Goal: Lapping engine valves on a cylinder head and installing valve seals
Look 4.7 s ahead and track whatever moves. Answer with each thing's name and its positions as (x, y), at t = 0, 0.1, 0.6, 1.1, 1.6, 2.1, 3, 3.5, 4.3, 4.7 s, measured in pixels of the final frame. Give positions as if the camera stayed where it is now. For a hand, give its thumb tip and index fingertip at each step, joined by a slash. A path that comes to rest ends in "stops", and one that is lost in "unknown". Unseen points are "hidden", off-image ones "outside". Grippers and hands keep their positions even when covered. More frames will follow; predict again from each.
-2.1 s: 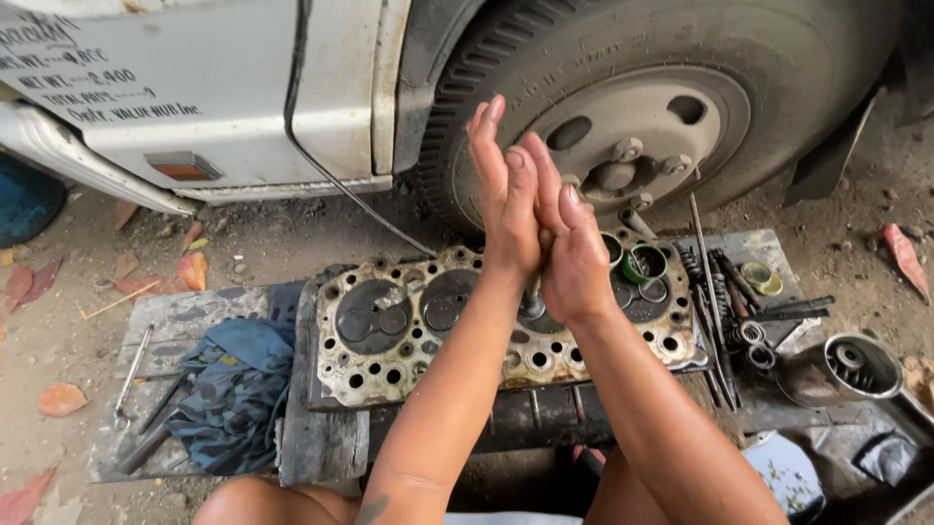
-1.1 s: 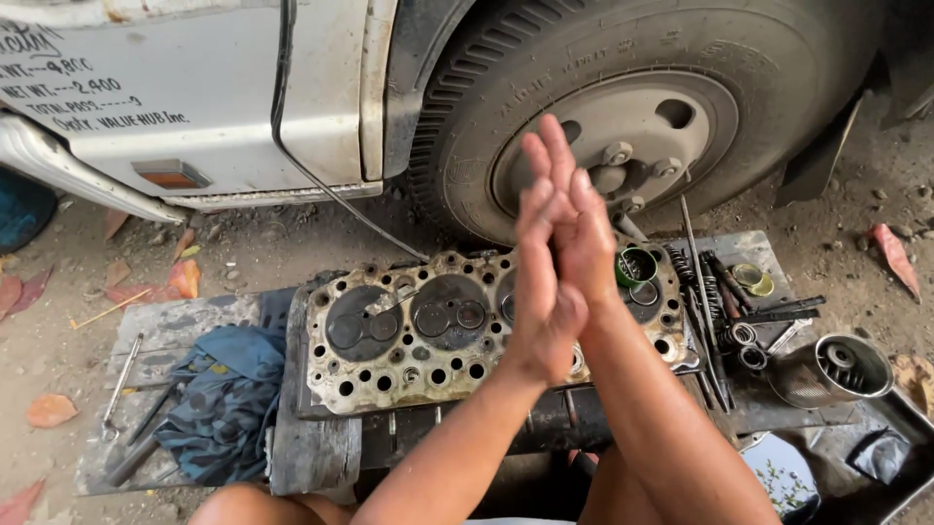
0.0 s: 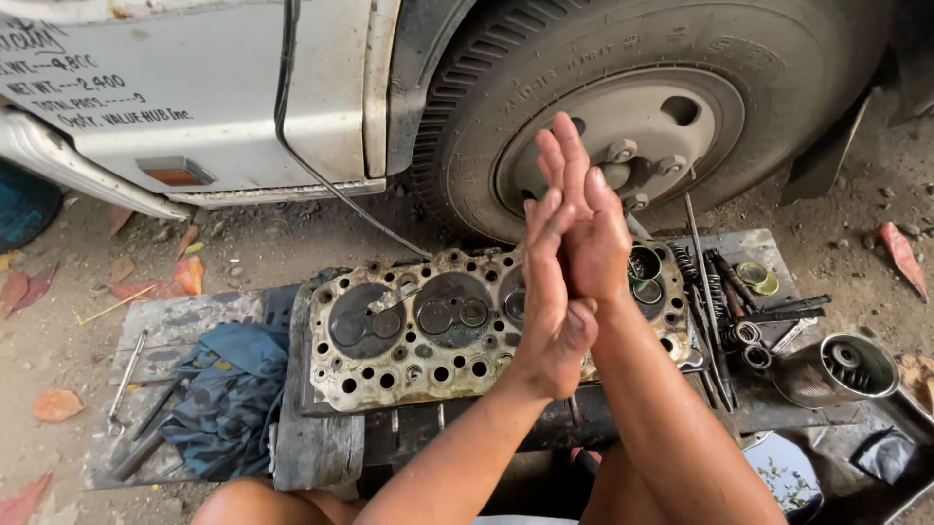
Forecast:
wooden valve lapping stick: (582, 305) (577, 294) (554, 245) (554, 247) (553, 248) (553, 250) hidden hidden (543, 253) (544, 249)
left hand: (590, 276)/(562, 165) (590, 264)/(555, 154) (543, 168)/(505, 101) (580, 251)/(545, 150) (563, 210)/(525, 123) (538, 171)/(507, 99) (582, 270)/(557, 165) (538, 199)/(516, 122) (526, 208)/(508, 131) (533, 180)/(510, 106)
right hand: (587, 171)/(561, 117) (579, 174)/(550, 123) (578, 178)/(545, 122) (580, 178)/(551, 124) (582, 170)/(542, 126) (578, 176)/(539, 131) (590, 172)/(547, 125) (573, 180)/(539, 134) (565, 188)/(526, 138) (564, 183)/(523, 134)

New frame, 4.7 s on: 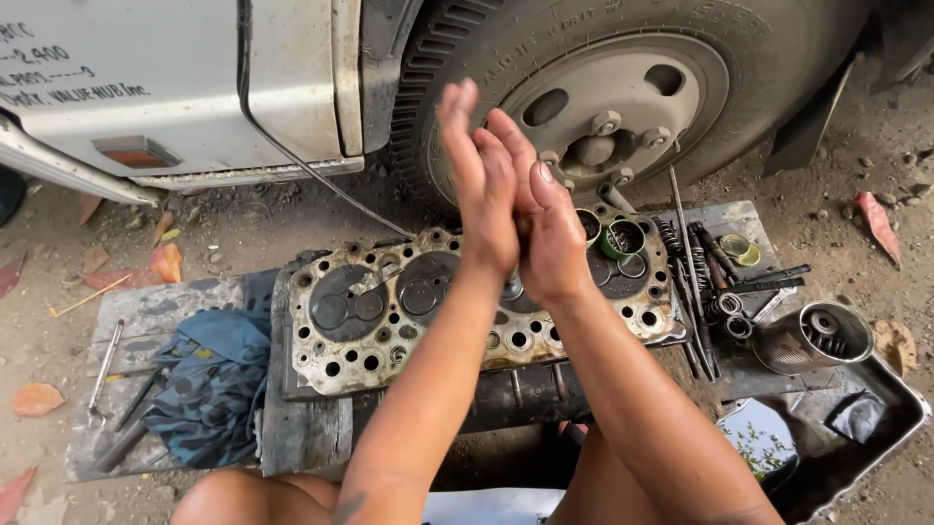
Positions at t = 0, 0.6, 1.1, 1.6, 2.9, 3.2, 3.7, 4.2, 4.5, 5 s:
wooden valve lapping stick: (522, 233) (566, 283) (535, 240) (529, 233) (570, 285) (560, 271) (545, 246) (528, 221) (526, 226) (522, 233)
left hand: (508, 161)/(483, 84) (560, 256)/(535, 153) (522, 190)/(496, 105) (502, 160)/(476, 85) (584, 261)/(543, 153) (540, 208)/(511, 112) (550, 240)/(523, 143) (577, 245)/(548, 146) (580, 210)/(542, 125) (509, 159)/(487, 85)
right hand: (540, 165)/(499, 115) (570, 158)/(526, 107) (545, 159)/(511, 109) (552, 164)/(510, 120) (574, 151)/(539, 100) (567, 161)/(534, 106) (570, 166)/(529, 117) (562, 161)/(514, 119) (567, 153)/(525, 108) (552, 163)/(505, 120)

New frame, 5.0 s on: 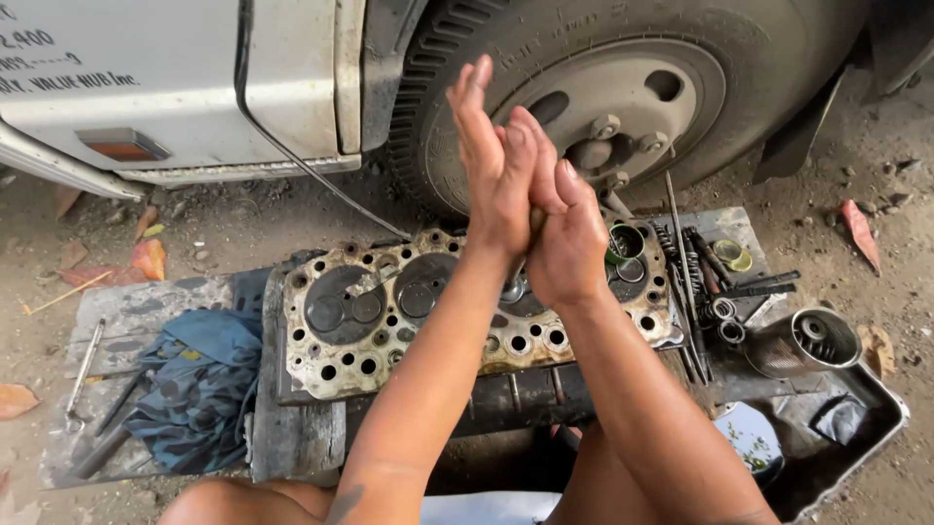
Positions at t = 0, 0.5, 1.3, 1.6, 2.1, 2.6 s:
wooden valve lapping stick: (531, 233) hidden hidden (563, 238) (590, 282) hidden
left hand: (523, 157)/(500, 78) (564, 218)/(535, 118) (581, 256)/(533, 144) (555, 167)/(506, 88) (616, 250)/(567, 130) (576, 205)/(528, 118)
right hand: (565, 162)/(515, 116) (569, 151)/(532, 96) (571, 162)/(537, 104) (581, 163)/(551, 108) (590, 148)/(554, 89) (562, 157)/(520, 106)

